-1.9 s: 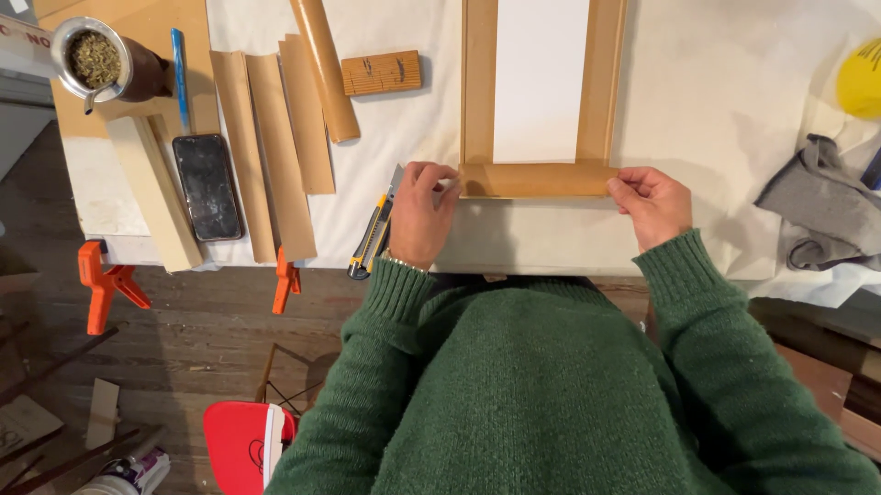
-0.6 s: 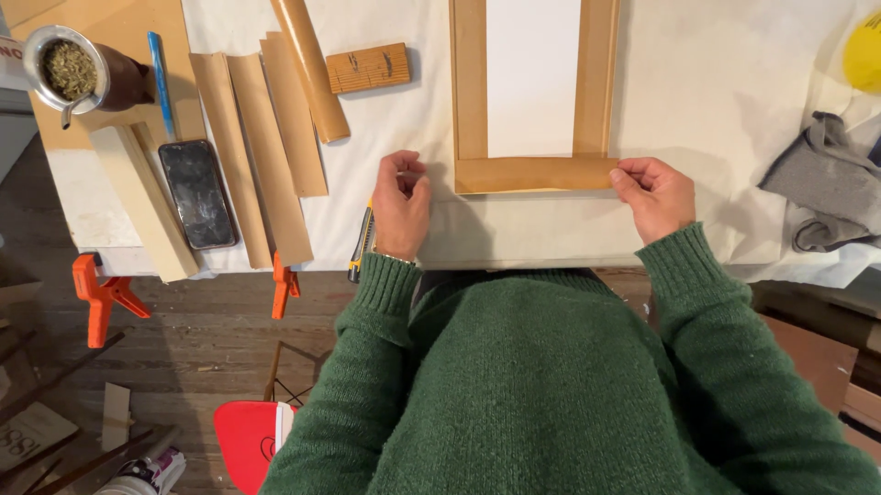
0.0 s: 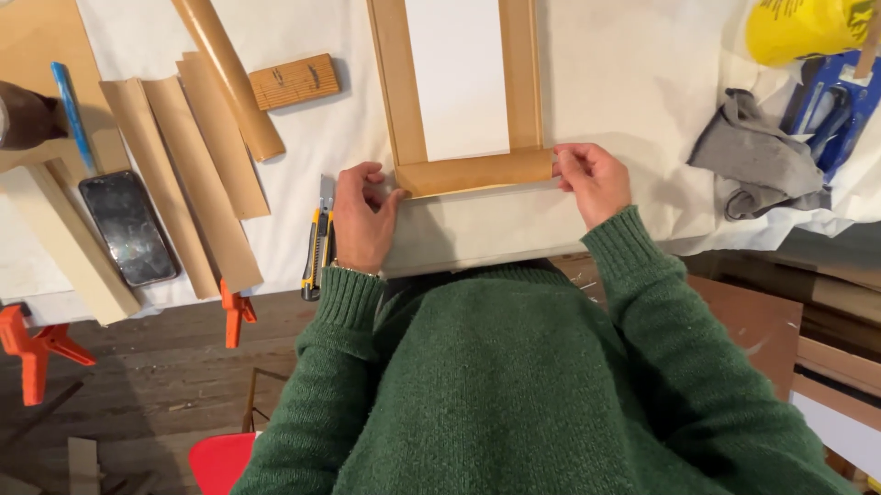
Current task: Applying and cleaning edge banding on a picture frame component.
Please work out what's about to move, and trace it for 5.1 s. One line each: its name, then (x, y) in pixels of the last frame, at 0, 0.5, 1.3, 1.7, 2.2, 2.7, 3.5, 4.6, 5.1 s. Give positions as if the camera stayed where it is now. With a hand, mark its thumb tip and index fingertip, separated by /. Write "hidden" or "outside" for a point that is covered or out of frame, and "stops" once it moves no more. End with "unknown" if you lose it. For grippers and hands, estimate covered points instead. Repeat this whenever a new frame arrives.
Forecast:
left hand: (402, 196)/(377, 168) (401, 194)/(377, 169) (404, 194)/(394, 173) (404, 193)/(394, 174) (404, 194)/(394, 174) (404, 194)/(394, 175) (401, 192)/(387, 171) (371, 202)/(354, 186) (408, 195)/(389, 181)
right hand: (569, 152)/(557, 152) (548, 166)/(556, 160) (543, 171)/(557, 159) (542, 172)/(555, 158) (543, 172)/(557, 158) (539, 171)/(554, 159) (537, 176)/(564, 155) (622, 218)/(684, 172) (723, 193)/(763, 158)

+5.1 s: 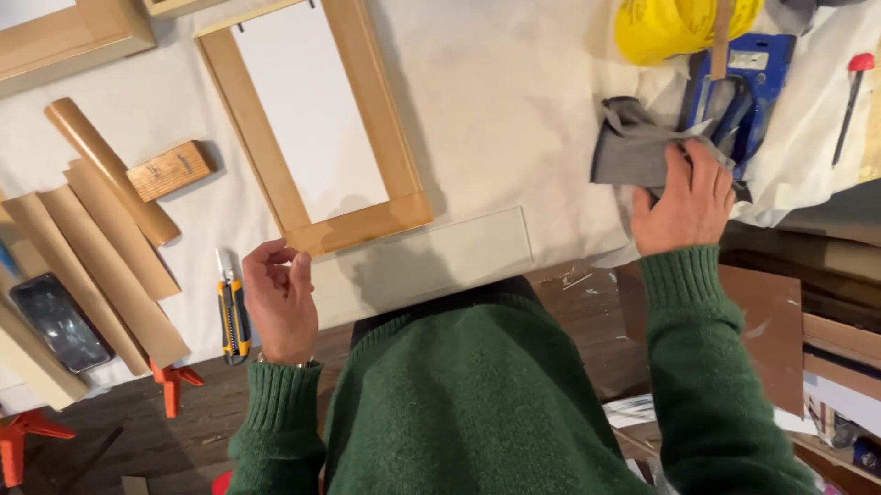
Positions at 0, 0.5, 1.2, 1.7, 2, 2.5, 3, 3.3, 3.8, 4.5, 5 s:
grey cloth rag: (654, 151) (622, 200) (455, 319) (402, 219) (315, 229) (313, 228) (443, 240) (440, 243) (440, 241) (340, 264) (313, 257)
left hand: (304, 254)/(284, 244) (492, 259)/(475, 222) (440, 366)/(438, 349) (271, 201)/(275, 218) (286, 221)/(287, 228) (286, 222)/(290, 230) (285, 208)/(288, 225) (286, 204)/(289, 221) (285, 202)/(288, 219) (274, 202)/(284, 217) (267, 203)/(272, 221)
right hand: (640, 189)/(670, 149) (678, 192)/(654, 193) (443, 330)/(439, 310) (386, 243)/(404, 225) (324, 265)/(321, 241) (336, 263)/(331, 242) (434, 235)/(447, 216) (432, 231)/(438, 219) (434, 229)/(439, 214) (338, 282)/(345, 258) (308, 287)/(309, 254)

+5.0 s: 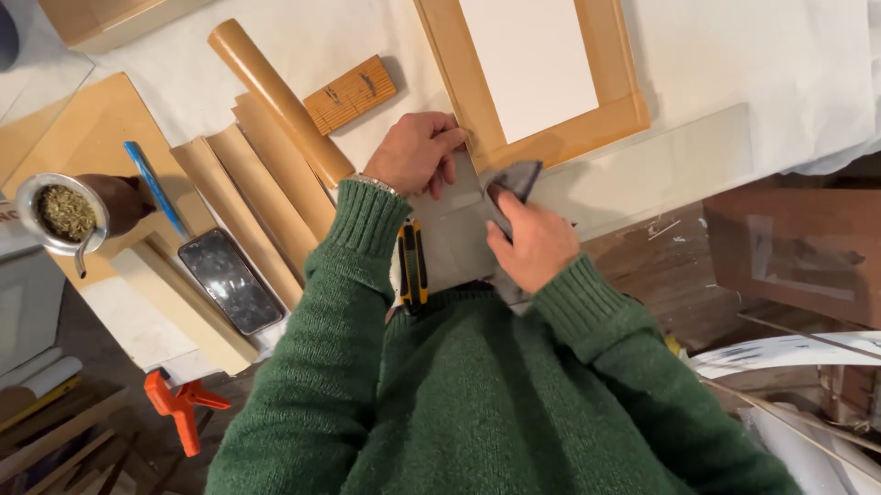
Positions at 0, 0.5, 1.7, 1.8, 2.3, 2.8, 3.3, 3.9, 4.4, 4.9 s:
grey cloth rag: (512, 190) (474, 192) (479, 194) (469, 181) (582, 141) (528, 160) (585, 152) (712, 136) (724, 131) (746, 112)
left hand: (460, 133)/(460, 154) (458, 134)/(456, 156) (456, 134)/(454, 157) (454, 135)/(454, 158) (454, 132)/(454, 155) (457, 128)/(456, 152) (459, 127)/(458, 151) (453, 126)/(454, 141) (570, 186)/(563, 153) (567, 194)/(565, 157)
right hand: (494, 227)/(493, 191) (482, 228)/(484, 189) (497, 207)/(498, 217) (492, 199)/(493, 216) (559, 180)/(578, 191) (517, 199)/(521, 170) (560, 193)/(572, 179) (626, 161)/(642, 138) (619, 166)/(620, 144) (622, 173)/(637, 145)

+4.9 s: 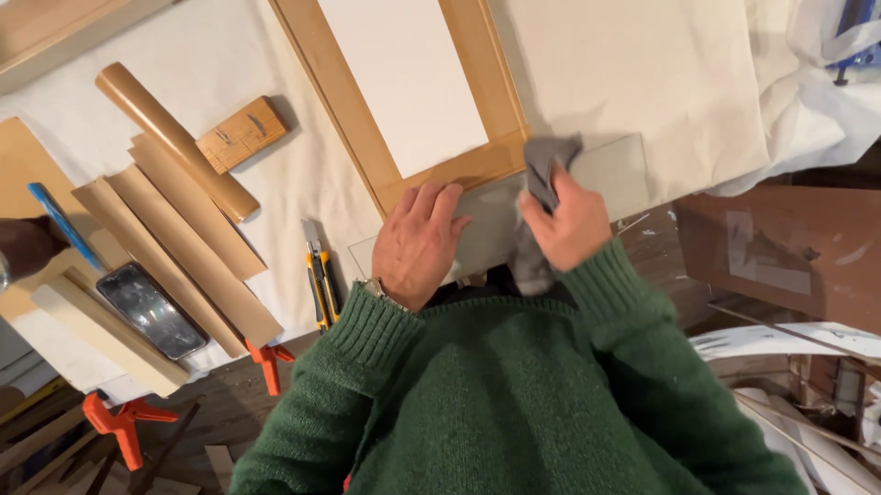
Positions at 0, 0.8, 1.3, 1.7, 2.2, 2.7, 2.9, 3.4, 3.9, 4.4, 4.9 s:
wooden picture frame with white backing: (402, 71) (402, 71) (402, 71) (402, 71) (402, 71) (425, 51) (441, 75) (401, 197) (516, 277) (550, 221) (476, 99)
brown paper tape strip: (465, 168) (465, 168) (465, 168) (465, 168) (465, 168) (478, 181) (498, 204) (331, 331) (414, 390) (378, 260) outside
grey cloth rag: (544, 179) (538, 147) (542, 190) (369, 281) (690, 32) outside stops
left hand: (465, 223)/(457, 189) (465, 227)/(458, 191) (347, 176)/(335, 167) (362, 156)/(363, 163) (332, 130)/(345, 131) (360, 117)/(300, 63) (323, 137)/(316, 104) (304, 127)/(290, 101) (486, 228)/(449, 166) (144, 455)/(146, 426) (420, 177)/(385, 160)
right hand: (526, 197)/(544, 167) (528, 179)/(538, 156) (541, 201)/(548, 174) (405, 295)/(400, 270) (682, 82)/outside (570, 24)/outside (608, 0)/outside (507, 257)/(505, 262) (704, 88)/outside (604, 160)/(599, 106) (571, 106)/(561, 104)

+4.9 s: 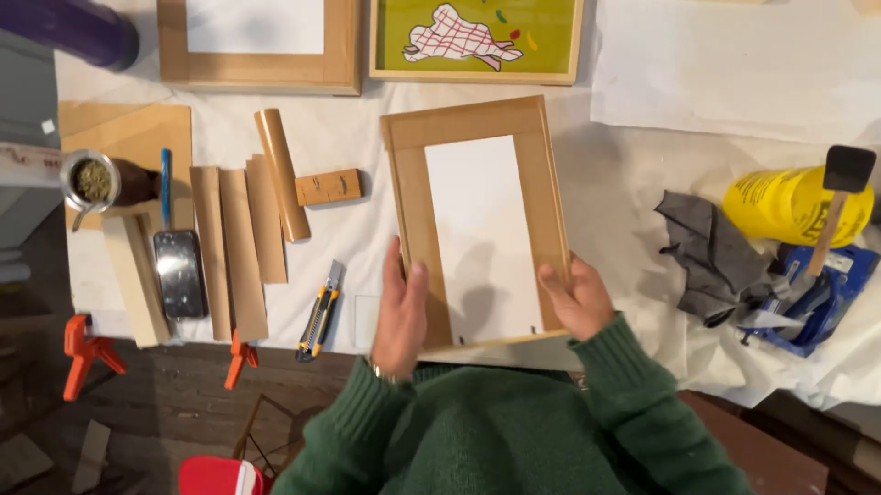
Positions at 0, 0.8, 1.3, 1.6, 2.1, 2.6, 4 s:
wooden picture frame with white backing: (479, 231) (464, 203) stops
brown paper tape strip: (267, 220) (267, 220) (267, 220) (263, 216) (276, 246) (272, 257) (465, 324)
left hand: (417, 265)/(399, 239) (391, 230)/(367, 195) (347, 407)/(338, 408) (302, 410)/(307, 403) (292, 412)/(297, 400) (311, 427)/(315, 413) (374, 379)/(373, 374)
right hand: (538, 267)/(536, 260) (541, 237)/(556, 213) (286, 294)/(260, 269) (273, 299)/(261, 268) (276, 331)/(276, 309) (284, 350)/(285, 346) (629, 326)/(640, 324)

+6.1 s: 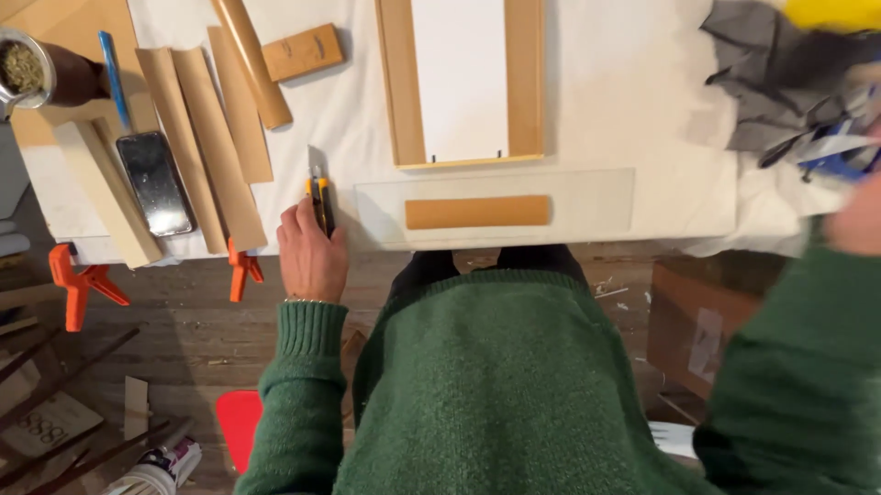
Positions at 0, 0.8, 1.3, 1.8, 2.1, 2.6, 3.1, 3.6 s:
yellow and black utility knife: (319, 199) (355, 247) (343, 252) (321, 256) (286, 219) (292, 216) (290, 212) (289, 206)
black foam brush with wooden handle: hidden (571, 222) (569, 221) (534, 221) (581, 221) (527, 234) (402, 253) (324, 263)
left hand: (340, 235)/(306, 200) (336, 274)/(354, 244) (327, 274)/(346, 245) (311, 276)/(324, 244) (282, 249)/(277, 206) (298, 240)/(278, 199) (301, 238)/(278, 194) (300, 232)/(274, 190)
right hand: (745, 115)/(766, 111) (566, 213)/(584, 222) (573, 199)/(583, 213) (557, 211)/(560, 225) (587, 213)/(583, 226) (566, 228)/(569, 240) (392, 262)/(407, 273) (336, 278)/(354, 289)

